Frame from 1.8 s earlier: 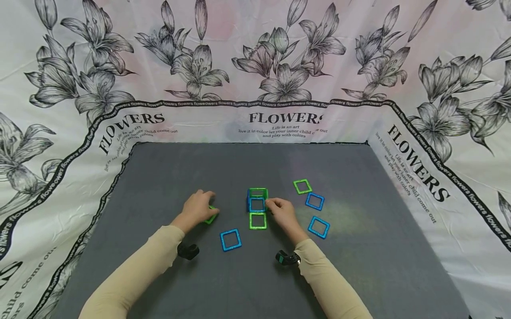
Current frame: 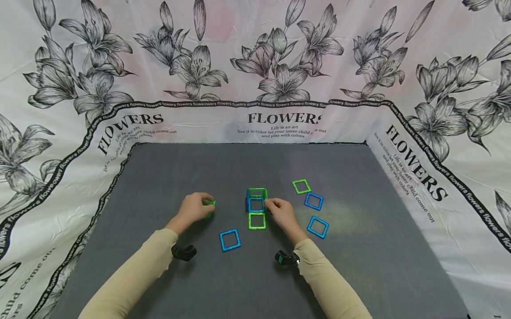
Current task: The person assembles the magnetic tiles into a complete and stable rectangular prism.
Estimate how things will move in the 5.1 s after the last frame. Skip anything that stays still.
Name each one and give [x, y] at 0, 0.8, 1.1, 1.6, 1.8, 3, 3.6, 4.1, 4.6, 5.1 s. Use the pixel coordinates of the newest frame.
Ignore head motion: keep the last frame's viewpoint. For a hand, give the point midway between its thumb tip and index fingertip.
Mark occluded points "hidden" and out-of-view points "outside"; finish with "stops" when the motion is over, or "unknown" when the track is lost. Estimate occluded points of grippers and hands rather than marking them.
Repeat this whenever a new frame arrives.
green square magnetic tile: [208, 206] [202, 207] [203, 207] [207, 205] [212, 204] [243, 215] [246, 216] stops
left hand: [218, 202] [210, 198] [210, 198] [213, 196] [217, 195] [248, 206] [252, 208] stops

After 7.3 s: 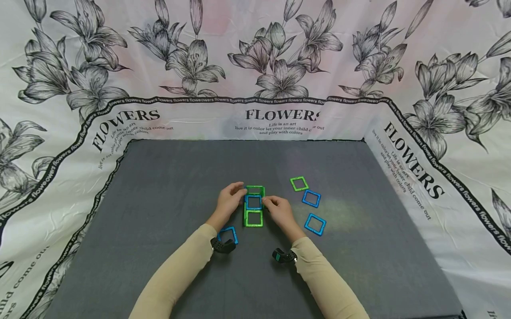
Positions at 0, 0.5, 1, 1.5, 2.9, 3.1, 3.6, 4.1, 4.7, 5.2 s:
right hand: [266, 198] [267, 196] [267, 195] [269, 196] [311, 196] [311, 197] [309, 197] [308, 194] [308, 194] [303, 197]

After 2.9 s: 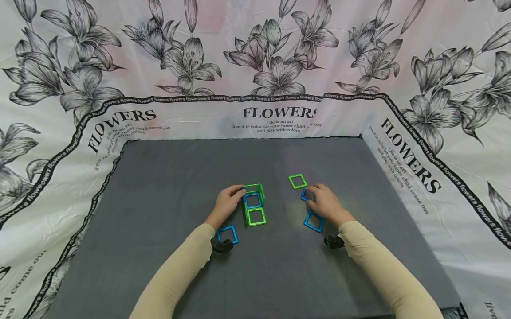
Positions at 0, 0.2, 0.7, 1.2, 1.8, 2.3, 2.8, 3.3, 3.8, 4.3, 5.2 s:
blue square magnetic tile: [310, 196] [310, 196] [309, 196] [307, 196] [308, 195] [302, 196] [290, 196] [278, 201] [274, 205] [272, 206] [268, 209]
right hand: [310, 194] [309, 195] [308, 195] [306, 192] [307, 192] [301, 194] [294, 189] [281, 195] [278, 198] [276, 200] [272, 201]

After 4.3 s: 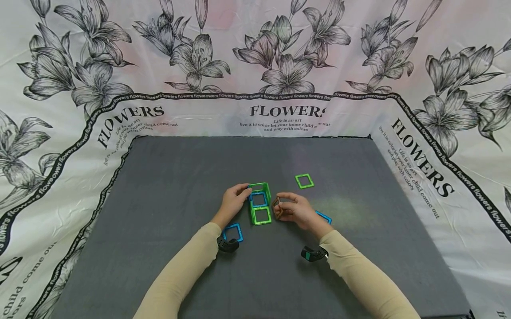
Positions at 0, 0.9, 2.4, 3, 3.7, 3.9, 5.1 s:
right hand: [282, 199] [278, 201] [276, 200] [277, 201] [303, 175] [305, 175] [299, 183]

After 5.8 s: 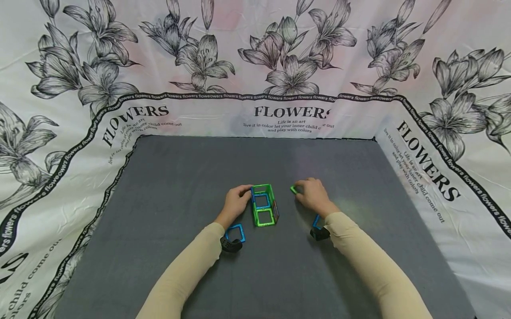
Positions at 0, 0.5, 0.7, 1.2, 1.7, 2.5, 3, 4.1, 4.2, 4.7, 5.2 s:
green square magnetic tile: [299, 190] [285, 181] [277, 184] [265, 190] stops
right hand: [300, 189] [285, 184] [278, 188] [266, 195] [263, 197] [262, 196] [263, 196] [270, 190] [270, 190] [271, 189] [278, 187]

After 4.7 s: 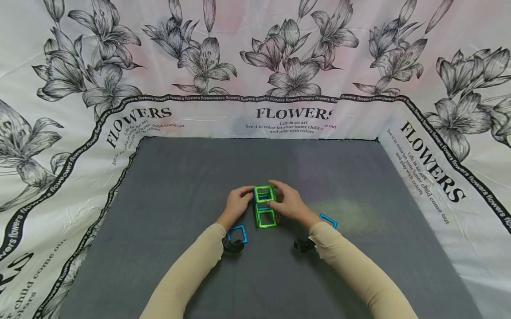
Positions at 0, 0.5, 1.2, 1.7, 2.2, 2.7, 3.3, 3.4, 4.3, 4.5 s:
left hand: [258, 189] [268, 184] [276, 187] [276, 187] [268, 187] [267, 186] [270, 187] [270, 187] [270, 187] [272, 182]
right hand: [273, 190] [280, 188] [279, 191] [278, 192] [278, 191] [277, 192] [277, 192] [277, 192] [279, 194] [280, 205]

